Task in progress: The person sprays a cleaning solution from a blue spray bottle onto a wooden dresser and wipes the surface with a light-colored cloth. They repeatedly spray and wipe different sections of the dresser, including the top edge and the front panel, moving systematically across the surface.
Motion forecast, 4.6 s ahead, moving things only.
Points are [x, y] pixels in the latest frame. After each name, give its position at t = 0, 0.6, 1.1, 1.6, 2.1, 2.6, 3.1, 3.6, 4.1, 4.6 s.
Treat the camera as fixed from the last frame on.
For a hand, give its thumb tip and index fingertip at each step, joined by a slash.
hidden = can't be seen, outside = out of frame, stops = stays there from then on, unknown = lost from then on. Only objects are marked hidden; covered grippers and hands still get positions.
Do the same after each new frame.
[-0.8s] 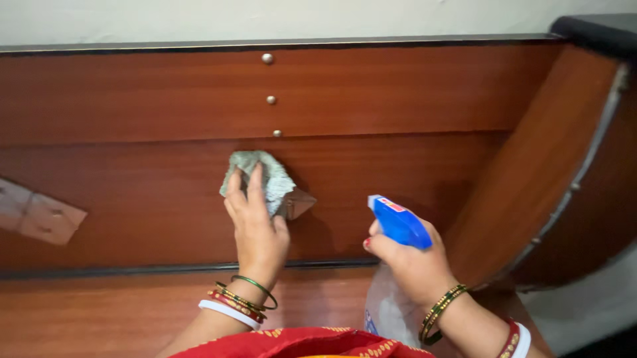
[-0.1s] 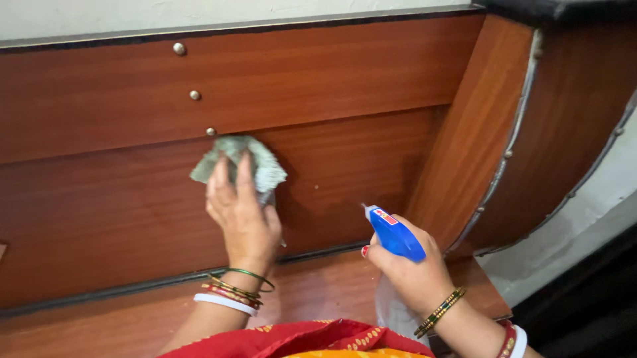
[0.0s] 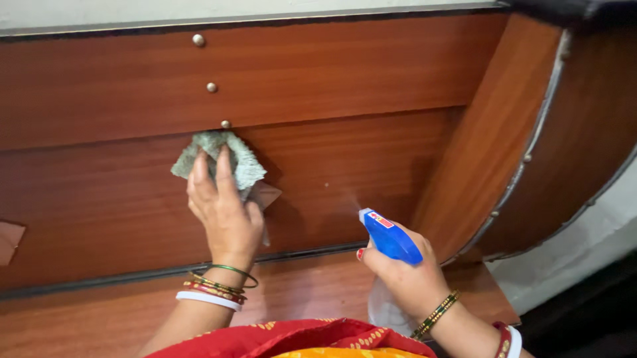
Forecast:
light green cleaning cloth: [221, 163] [302, 165] [285, 240] [355, 149] [403, 146] [359, 223] [342, 166] [383, 189] [351, 229] [295, 202]
spray bottle with blue head: [392, 272] [412, 268] [430, 275] [427, 268] [435, 269] [443, 274] [436, 269] [435, 267] [439, 271] [417, 264]
left hand: [247, 201]/[225, 150] [318, 197]/[339, 157] [299, 261]/[319, 231] [366, 173]/[390, 133] [420, 174]/[440, 136] [376, 244]/[396, 223] [348, 196]/[371, 162] [398, 210]/[419, 183] [367, 253]/[389, 235] [306, 228]/[323, 197]
right hand: [365, 251]/[373, 250] [385, 244]/[397, 236] [410, 247]/[421, 239] [405, 242]/[415, 233] [413, 246]/[424, 236] [424, 253]/[433, 241] [417, 246]/[424, 233] [415, 243]/[424, 231] [420, 249]/[427, 236] [392, 239]/[400, 232]

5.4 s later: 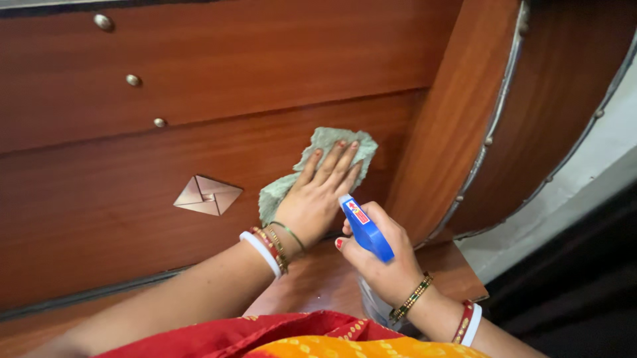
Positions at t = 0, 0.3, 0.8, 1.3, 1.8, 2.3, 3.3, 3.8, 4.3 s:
light green cleaning cloth: [320, 169] [330, 157] [189, 161] [110, 206] [228, 196] [190, 212] [230, 235] [98, 207] [165, 171]
spray bottle with blue head: [372, 263] [378, 264] [351, 265] [312, 283] [332, 270] [335, 271] [338, 269] [328, 271] [326, 268]
left hand: [339, 198]/[355, 160] [346, 181]/[362, 139] [223, 192]/[201, 142] [149, 240]/[107, 188] [242, 232]/[253, 185] [218, 243]/[193, 199] [237, 262]/[249, 224] [164, 229]/[99, 189] [243, 168]/[169, 136]
right hand: [342, 242]/[351, 230] [348, 241]/[357, 230] [321, 250]/[330, 238] [282, 279]/[292, 269] [298, 262]/[304, 248] [302, 259]/[309, 247] [306, 257]/[312, 246] [296, 263]/[302, 249] [294, 258]/[301, 245]

